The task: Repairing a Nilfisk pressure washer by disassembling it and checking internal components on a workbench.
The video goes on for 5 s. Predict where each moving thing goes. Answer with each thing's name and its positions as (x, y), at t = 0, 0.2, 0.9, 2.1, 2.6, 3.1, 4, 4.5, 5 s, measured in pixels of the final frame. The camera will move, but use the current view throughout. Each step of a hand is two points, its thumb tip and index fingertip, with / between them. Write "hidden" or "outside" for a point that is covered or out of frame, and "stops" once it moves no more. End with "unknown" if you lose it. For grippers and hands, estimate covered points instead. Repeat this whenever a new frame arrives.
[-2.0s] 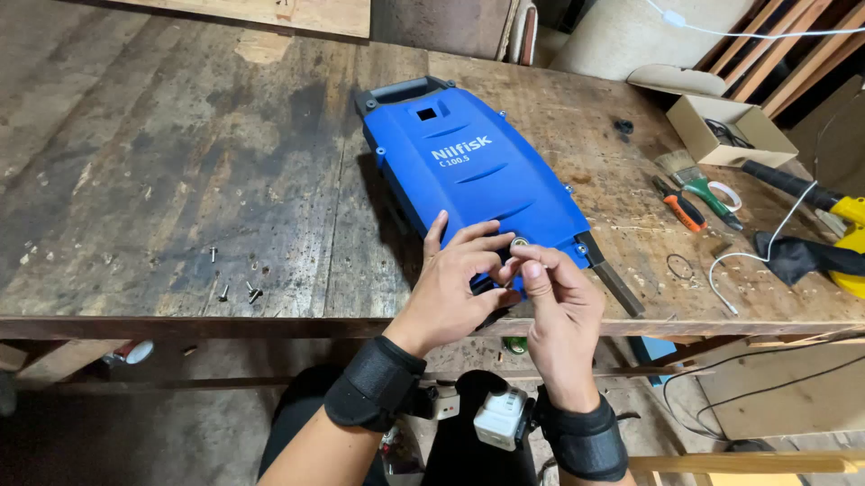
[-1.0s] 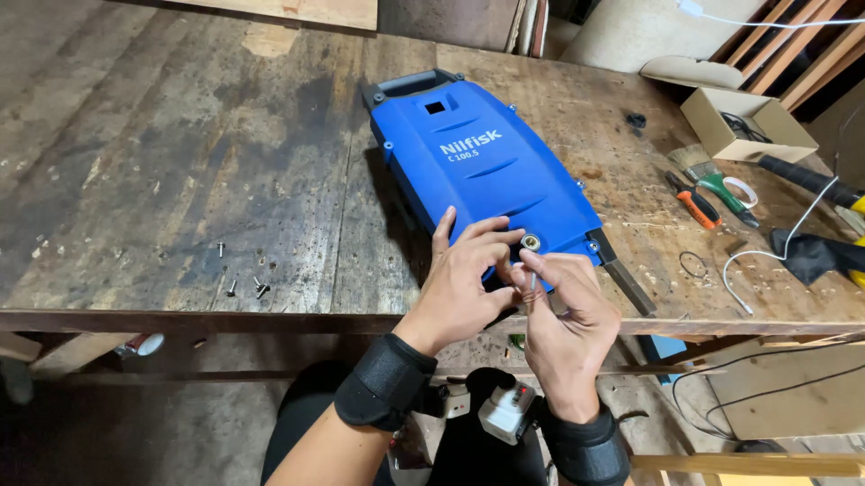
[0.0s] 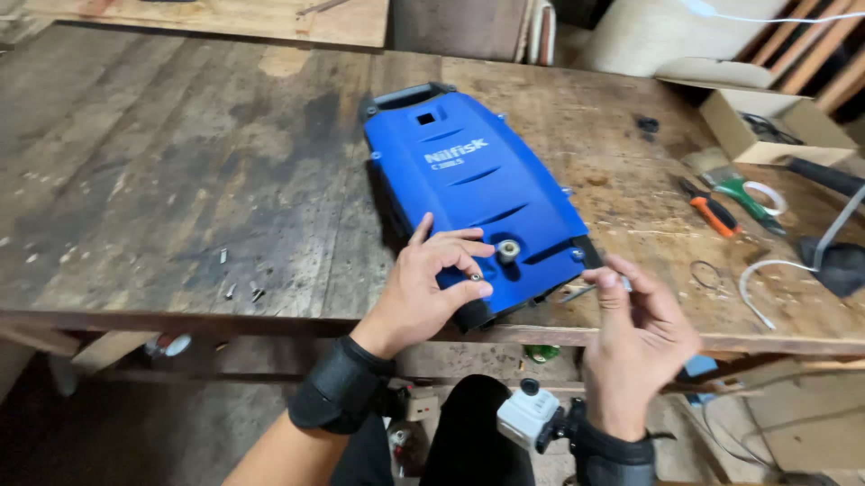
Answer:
metal hex key: (592, 288) (585, 284) (590, 280) (595, 270) (543, 280) (559, 273) (499, 249) (486, 247) (489, 250)
small metal screw: (476, 278) (381, 250) hidden (219, 290) stops
left hand: (484, 290)/(469, 285) (391, 261)/(382, 248) (190, 285)/(193, 274) (477, 307)/(466, 232) (397, 273)/(412, 224) (386, 253)/(405, 211) (467, 254)/(483, 253) (472, 265)/(481, 264) (473, 269)/(485, 270)
right hand: (606, 272)/(616, 260) (600, 266)/(607, 256) (604, 263)/(612, 256) (605, 262)/(589, 271) (545, 289)/(539, 278) (568, 280)/(563, 265) (510, 241)/(508, 230) (502, 241)/(497, 230) (503, 246)/(501, 236)

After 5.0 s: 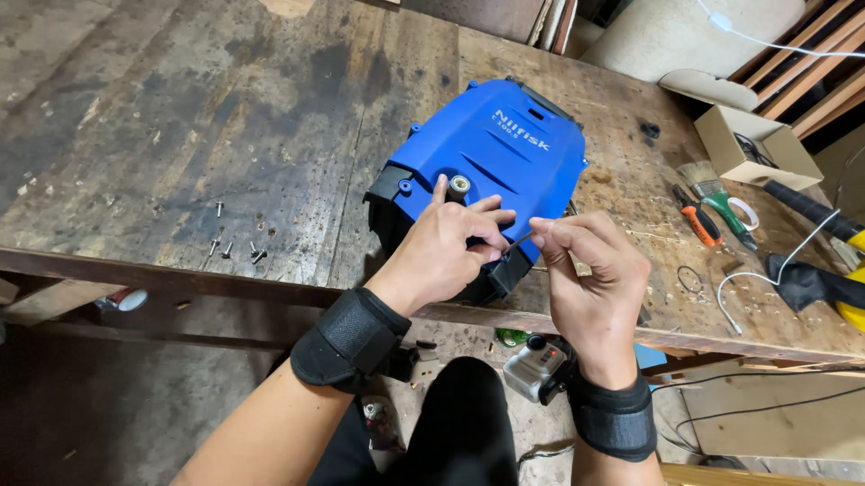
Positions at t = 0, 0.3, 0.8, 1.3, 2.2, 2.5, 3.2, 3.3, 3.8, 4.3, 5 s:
metal hex key: (523, 238) (527, 237) (515, 233) (517, 226) (533, 224) (531, 228) (520, 228) (518, 229) (524, 219) (525, 230) (533, 218)
left hand: (491, 254)/(503, 256) (489, 255)/(504, 256) (501, 257)/(505, 253) (498, 251)/(500, 249) (503, 253)/(510, 243) (502, 259)/(509, 248) (500, 259)/(511, 242) (499, 259)/(517, 233) (507, 255)/(512, 245) (507, 256)/(513, 245) (508, 257)/(522, 218)
right hand: (538, 235)/(539, 225) (544, 230)/(543, 220) (521, 232)/(522, 218) (541, 233)/(533, 213) (558, 222)/(533, 216) (559, 210)/(533, 224) (533, 221)/(517, 218) (532, 220)/(512, 223) (522, 229)/(538, 218) (535, 230)/(532, 224) (531, 225)/(539, 212)

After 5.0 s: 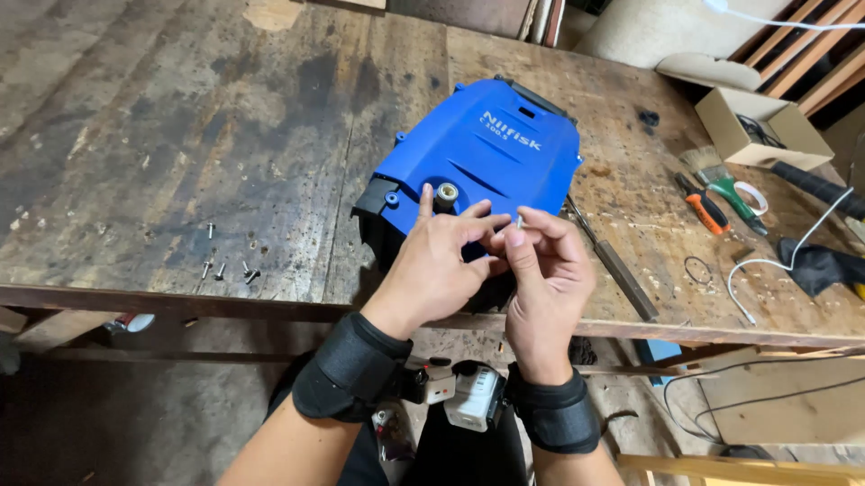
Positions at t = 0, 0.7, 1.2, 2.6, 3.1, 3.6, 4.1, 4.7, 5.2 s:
metal hex key: (518, 225) (520, 238) (518, 230) (507, 234) (513, 235) (522, 237) (509, 235) (515, 237) (529, 239)
left hand: (497, 266)/(509, 225) (502, 264)/(517, 224) (501, 267)/(516, 233) (493, 266)/(507, 243) (493, 262)/(506, 230) (498, 269)/(512, 240) (499, 267)/(514, 227) (502, 266)/(519, 232) (500, 272)/(516, 235)
right hand: (516, 233)/(524, 219) (515, 233)/(511, 227) (539, 224)/(513, 217) (521, 236)/(505, 231) (501, 232)/(531, 232) (548, 227)/(526, 233) (517, 231)/(523, 222) (509, 234)/(509, 220) (551, 233)/(542, 222)

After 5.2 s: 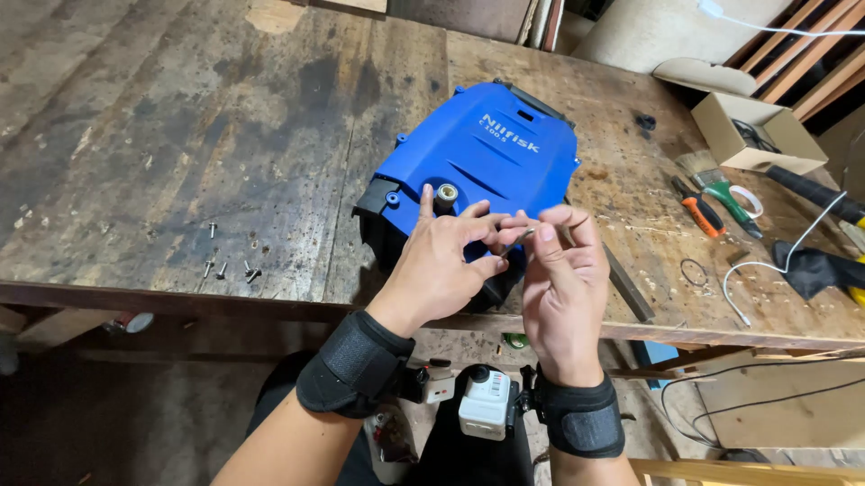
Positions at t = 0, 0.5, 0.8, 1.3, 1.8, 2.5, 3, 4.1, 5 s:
metal hex key: (524, 234) (513, 234) (507, 234) (507, 227) (498, 224) (516, 236) (511, 223) (521, 230) (520, 220)
left hand: (497, 267)/(512, 231) (496, 264)/(516, 224) (491, 260)/(499, 253) (504, 255)/(510, 224) (502, 259)/(500, 253) (505, 262)/(503, 255) (504, 261)/(492, 259) (506, 260)/(510, 241) (502, 261)/(515, 226)
right hand: (546, 227)/(537, 217) (528, 221)/(513, 204) (515, 226)/(498, 211) (511, 226)/(504, 202) (509, 233)/(501, 218) (541, 218)/(510, 236) (523, 224)/(516, 218) (544, 209)/(528, 209) (535, 223)/(524, 216)

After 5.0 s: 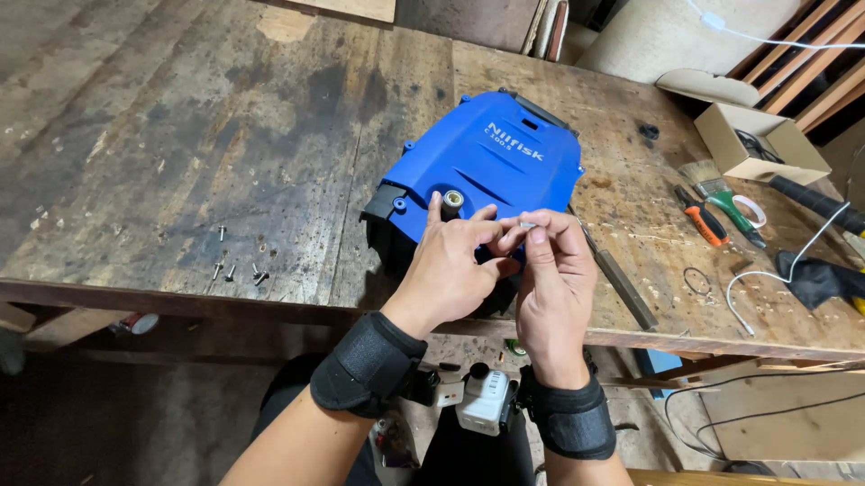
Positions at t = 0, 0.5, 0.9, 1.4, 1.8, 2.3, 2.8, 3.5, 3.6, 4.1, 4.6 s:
left hand: (506, 267)/(519, 233) (506, 266)/(510, 242) (505, 256)/(506, 250) (492, 266)/(501, 259) (509, 269)/(523, 239) (507, 268)/(516, 232) (506, 265)/(517, 232) (509, 271)/(521, 234) (506, 275)/(518, 245) (509, 265)/(523, 232) (508, 268)/(524, 233)
right hand: (539, 230)/(528, 223) (538, 227)/(519, 221) (502, 238)/(503, 227) (543, 228)/(514, 224) (542, 223)/(546, 218) (525, 224)/(544, 217) (518, 237)/(506, 228) (518, 238)/(507, 231) (522, 236)/(504, 231) (509, 241)/(525, 252) (507, 241)/(521, 248)

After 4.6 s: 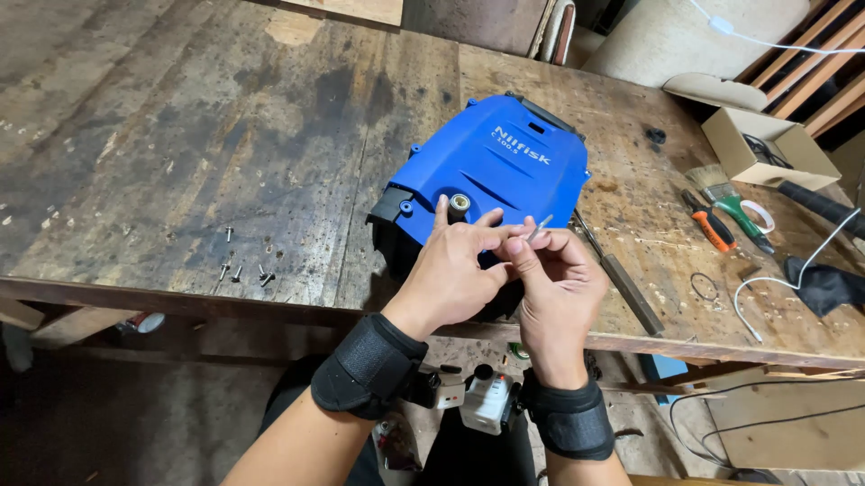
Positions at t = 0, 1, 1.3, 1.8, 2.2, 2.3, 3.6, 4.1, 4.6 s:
metal hex key: (535, 232) (540, 232) (532, 241) (553, 251) (685, 290) (703, 283) (646, 256) (639, 260) (643, 269)
small metal screw: hidden hidden hidden (511, 265) (490, 233) (451, 230) hidden hidden (199, 271)
left hand: (517, 268)/(533, 233) (510, 272)/(511, 258) (516, 271)/(527, 228) (513, 276)/(510, 264) (494, 240)/(481, 233) (455, 243)/(449, 230) (152, 254)/(147, 252) (179, 238)/(171, 229) (539, 301)/(531, 217)
right hand: (516, 242)/(530, 248) (525, 239)/(509, 236) (517, 245)/(519, 254) (572, 241)/(555, 248) (674, 291)/(653, 292) (679, 291)/(663, 285) (627, 261)/(620, 258) (627, 264)/(625, 259) (625, 272)/(623, 272)

